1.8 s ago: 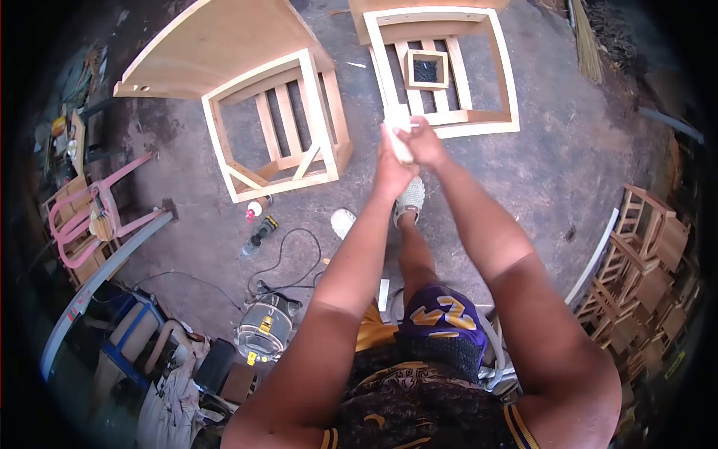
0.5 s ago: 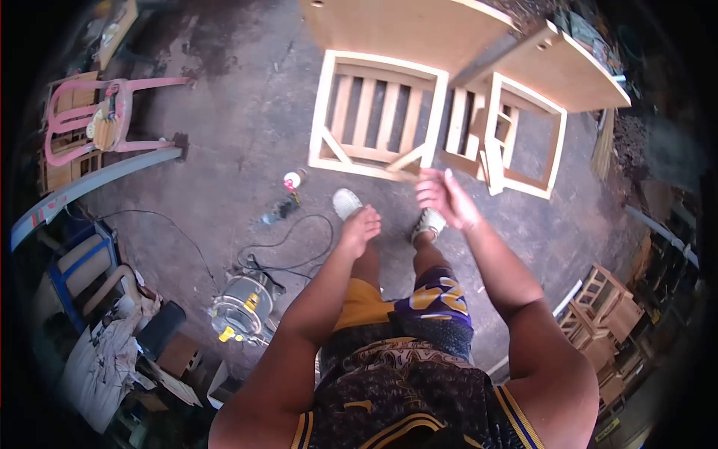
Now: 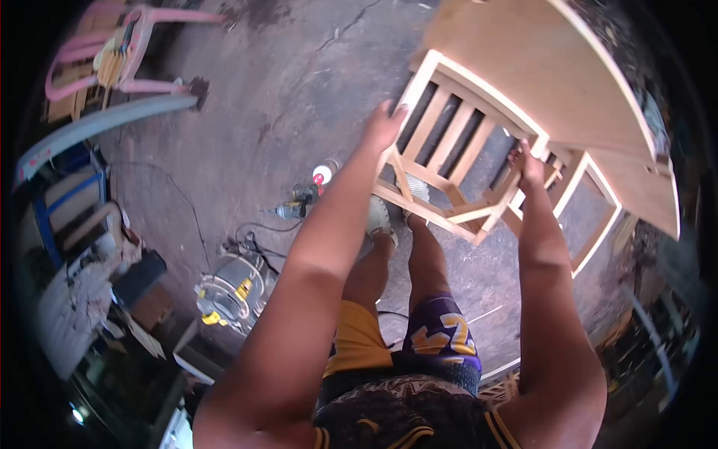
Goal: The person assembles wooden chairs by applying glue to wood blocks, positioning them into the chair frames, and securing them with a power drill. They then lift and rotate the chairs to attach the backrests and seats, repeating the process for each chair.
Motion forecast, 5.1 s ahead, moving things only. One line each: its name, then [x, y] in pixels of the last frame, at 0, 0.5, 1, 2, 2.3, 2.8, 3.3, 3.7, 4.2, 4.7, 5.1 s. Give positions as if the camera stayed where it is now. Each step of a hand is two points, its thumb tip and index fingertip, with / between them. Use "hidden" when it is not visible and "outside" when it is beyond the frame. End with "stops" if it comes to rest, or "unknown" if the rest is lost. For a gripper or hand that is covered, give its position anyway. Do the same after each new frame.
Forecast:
wooden chair with corner braces: [477, 129] [467, 134] [197, 302] [110, 341] [81, 307] [68, 275] [69, 257] [69, 234] [46, 184] hidden [49, 116]
left hand: [406, 111]/[391, 106] [379, 174]/[367, 166] [204, 369]/[231, 357] [110, 388]/[105, 369] [72, 345]/[69, 324] [75, 322]/[76, 302] [72, 297]/[75, 281] [65, 266]/[69, 254] [40, 227]/[43, 212] unknown
right hand: [523, 141]/[517, 150] [536, 161]/[534, 167] [295, 438]/[307, 438] [62, 320]/[63, 304] [31, 276]/[35, 266] unknown

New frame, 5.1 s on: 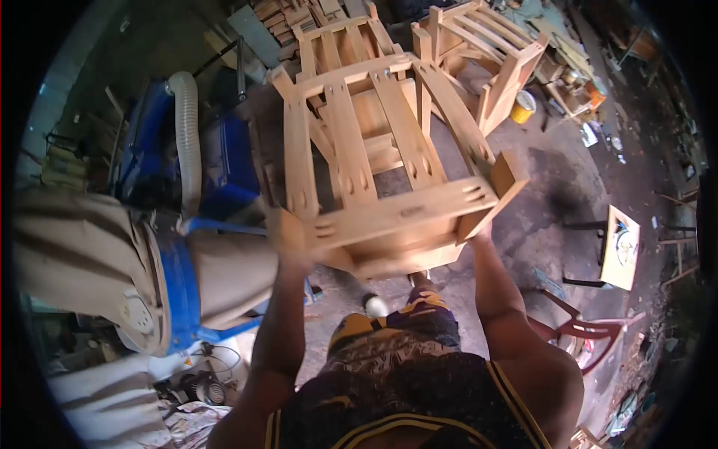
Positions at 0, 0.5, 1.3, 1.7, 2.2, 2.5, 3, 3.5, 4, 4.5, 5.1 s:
left hand: [285, 221]/[313, 209] [314, 194]/[344, 194] [342, 207]/[348, 217] [348, 196]/[354, 201] [399, 352]/[397, 344] [421, 440]/[417, 438] outside outside outside outside outside
right hand: [489, 200]/[476, 196] [464, 193]/[452, 197] [477, 280]/[480, 283] [391, 423]/[393, 424] outside outside outside outside outside outside outside

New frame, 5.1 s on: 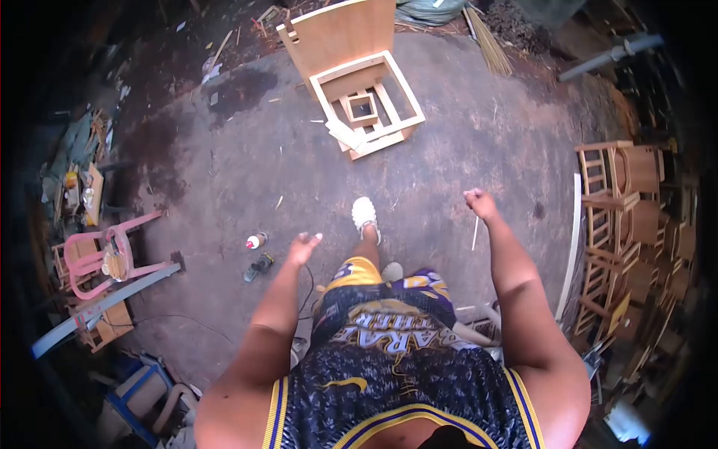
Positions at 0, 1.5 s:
wooden chair without corner braces: [359, 84] [353, 136]
bunch of small wood blocks: [346, 136] [327, 182]
left hand: [320, 234]/[306, 232] [324, 175]/[324, 175]
right hand: [461, 194]/[466, 201] [395, 146]/[397, 151]

